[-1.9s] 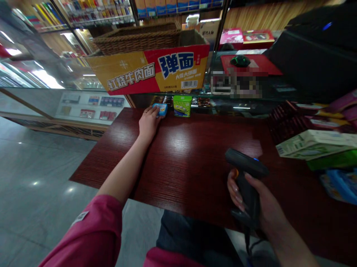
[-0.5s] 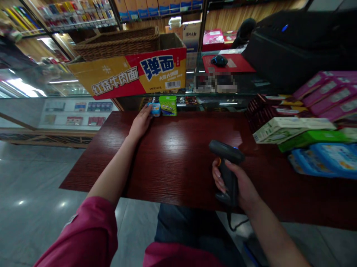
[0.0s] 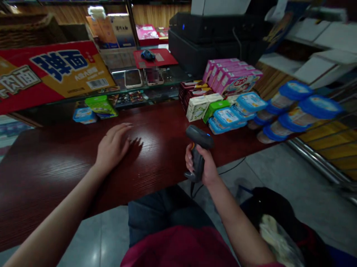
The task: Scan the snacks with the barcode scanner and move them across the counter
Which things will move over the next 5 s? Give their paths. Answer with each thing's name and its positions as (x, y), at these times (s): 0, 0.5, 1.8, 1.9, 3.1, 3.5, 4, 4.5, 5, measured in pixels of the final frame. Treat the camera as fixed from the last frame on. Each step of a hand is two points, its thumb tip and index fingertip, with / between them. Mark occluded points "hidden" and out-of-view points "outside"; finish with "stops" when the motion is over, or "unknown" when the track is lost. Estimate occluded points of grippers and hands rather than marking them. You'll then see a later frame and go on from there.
dark grey barcode scanner: (199, 148) (242, 163) (162, 151) (163, 150) (162, 154) (161, 154) (164, 154) (215, 154) (245, 161)
small blue-lidded snack tub: (226, 117) (226, 117) (142, 131) (143, 132) (66, 125) (68, 120) stops
left hand: (130, 140)/(133, 127) (229, 133)/(230, 116) (129, 130)/(132, 125) (129, 130)/(133, 126) (66, 133)/(67, 122) (71, 127)/(70, 116) (74, 130)/(65, 112) (179, 142)/(193, 130) (217, 135)/(224, 128)
right hand: (196, 146)/(189, 150) (241, 159)/(232, 160) (158, 148)/(155, 154) (158, 147)/(156, 154) (153, 152)/(158, 156) (152, 151)/(156, 155) (158, 149)/(159, 154) (212, 150)/(206, 151) (243, 155)/(236, 157)

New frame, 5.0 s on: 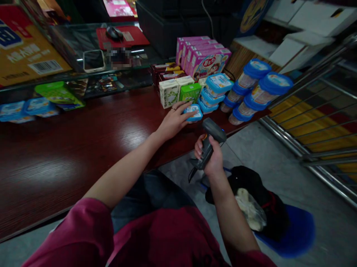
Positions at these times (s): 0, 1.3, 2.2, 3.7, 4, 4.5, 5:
dark grey barcode scanner: (209, 142) (104, 124) (98, 126) (169, 126) (212, 127) (221, 127) (181, 127)
small blue-lidded snack tub: (194, 113) (70, 115) (8, 105) (26, 100) stops
small blue-lidded snack tub: (219, 83) (219, 83) (219, 83) (219, 83) (219, 83) (217, 85) (134, 121)
left hand: (189, 120)/(196, 112) (49, 112)/(56, 108) (18, 109)/(4, 108) (147, 123)/(154, 113) (196, 103)/(200, 87) (224, 89)/(219, 72) (125, 117)/(122, 100)
right hand: (207, 136)/(203, 139) (95, 116)/(96, 126) (88, 120)/(92, 129) (164, 123)/(162, 128) (211, 120)/(205, 125) (220, 120)/(213, 124) (178, 121)/(175, 126)

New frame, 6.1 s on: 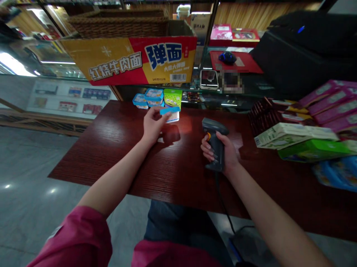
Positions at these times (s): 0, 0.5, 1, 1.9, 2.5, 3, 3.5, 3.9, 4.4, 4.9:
dark grey barcode scanner: (215, 141) (212, 140) (211, 140) (284, 179) outside outside (235, 153) (211, 143) stops
small blue-lidded snack tub: (170, 114) (130, 95) (138, 95) (135, 94) stops
small blue-lidded snack tub: (343, 171) (343, 171) (343, 171) (343, 171) (356, 167) (299, 154) (186, 121) (182, 122) (176, 117) (150, 95)
left hand: (170, 112)/(164, 112) (135, 95)/(127, 94) (136, 95)/(139, 93) (246, 153)/(260, 149) outside (311, 175)/(314, 164) (183, 120)/(182, 118) (180, 120)/(180, 116) (174, 119)/(174, 113) (156, 104)/(153, 99)
right hand: (214, 132)/(208, 140) (211, 133)/(205, 139) (209, 132)/(204, 139) (285, 172)/(268, 171) outside outside (233, 141)/(228, 150) (209, 134)/(204, 144) stops

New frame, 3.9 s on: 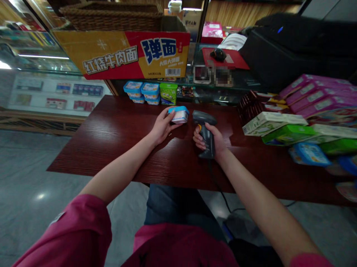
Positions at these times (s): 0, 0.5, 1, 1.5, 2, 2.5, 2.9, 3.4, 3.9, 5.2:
dark grey barcode scanner: (205, 131) (206, 131) (205, 130) (203, 129) (204, 130) (263, 161) (348, 199) (348, 202) (244, 157) (205, 136)
small blue-lidded snack tub: (178, 114) (172, 110) (147, 88) (149, 81) stops
small blue-lidded snack tub: (310, 154) (310, 154) (310, 154) (310, 154) (310, 154) (310, 154) (310, 154) (299, 163) (194, 122) (177, 117)
left hand: (177, 111)/(176, 108) (171, 110)/(170, 105) (154, 97)/(151, 91) (156, 86)/(152, 80) (157, 87)/(148, 75) (226, 142)/(238, 139) (307, 163)/(326, 147) (301, 166)/(307, 161) (190, 116)/(191, 119) (176, 109)/(173, 113)
right hand: (203, 123)/(199, 132) (203, 124)/(198, 132) (202, 124)/(197, 131) (200, 123)/(196, 130) (201, 123)/(197, 129) (259, 155)/(252, 158) (344, 188)/(337, 191) (352, 193)/(342, 194) (243, 150)/(234, 155) (201, 128)/(197, 136)

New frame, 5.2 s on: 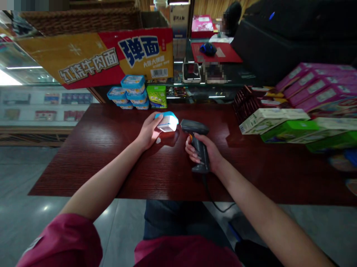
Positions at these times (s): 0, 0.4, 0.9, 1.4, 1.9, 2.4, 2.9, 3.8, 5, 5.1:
dark grey barcode scanner: (197, 142) (198, 142) (197, 142) (195, 141) (217, 150) (313, 177) (340, 185) (218, 159) (207, 149) (206, 149)
small blue-lidded snack tub: (167, 122) (134, 105) (107, 85) (112, 85) stops
green snack box: (289, 131) (289, 131) (289, 131) (289, 131) (289, 131) (289, 131) (298, 139) (176, 125) (158, 106) (159, 106)
left hand: (164, 114)/(162, 118) (131, 103)/(130, 101) (116, 86)/(106, 76) (111, 91)/(107, 83) (144, 109)/(135, 97) (254, 148)/(272, 136) (287, 143)/(303, 137) (175, 122)/(176, 114) (152, 112)/(148, 96) (156, 113)/(157, 97)
right hand: (193, 134)/(190, 143) (194, 134)/(190, 142) (194, 133)/(189, 142) (193, 134)/(189, 142) (213, 144)/(206, 150) (314, 165)/(299, 169) (350, 174)/(330, 177) (217, 152)/(211, 159) (204, 140)/(200, 149) (204, 141)/(200, 149)

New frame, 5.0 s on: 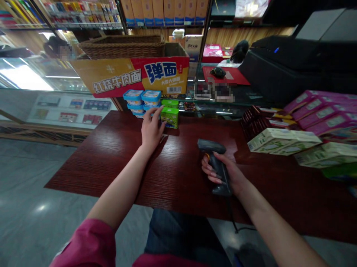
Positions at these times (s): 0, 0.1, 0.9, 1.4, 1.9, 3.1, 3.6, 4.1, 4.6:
dark grey barcode scanner: (215, 162) (214, 162) (220, 160) (315, 197) outside outside (249, 168) (213, 152) (214, 153)
green snack box: (341, 171) (341, 171) (341, 171) (341, 171) (341, 171) (305, 167) (190, 138) (183, 126) (175, 128)
left hand: (164, 122)/(163, 108) (168, 124)/(171, 110) (170, 121)/(175, 108) (262, 169)/(277, 165) (344, 173)/outside (308, 169)/(317, 160) (193, 128)/(192, 128) (178, 117)/(179, 120) (172, 125)/(168, 119)
right hand: (212, 153)/(208, 161) (212, 153)/(208, 162) (217, 153)/(213, 160) (311, 185)/(297, 187) outside outside (245, 159)/(240, 164) (210, 144)/(206, 151) (210, 144)/(206, 151)

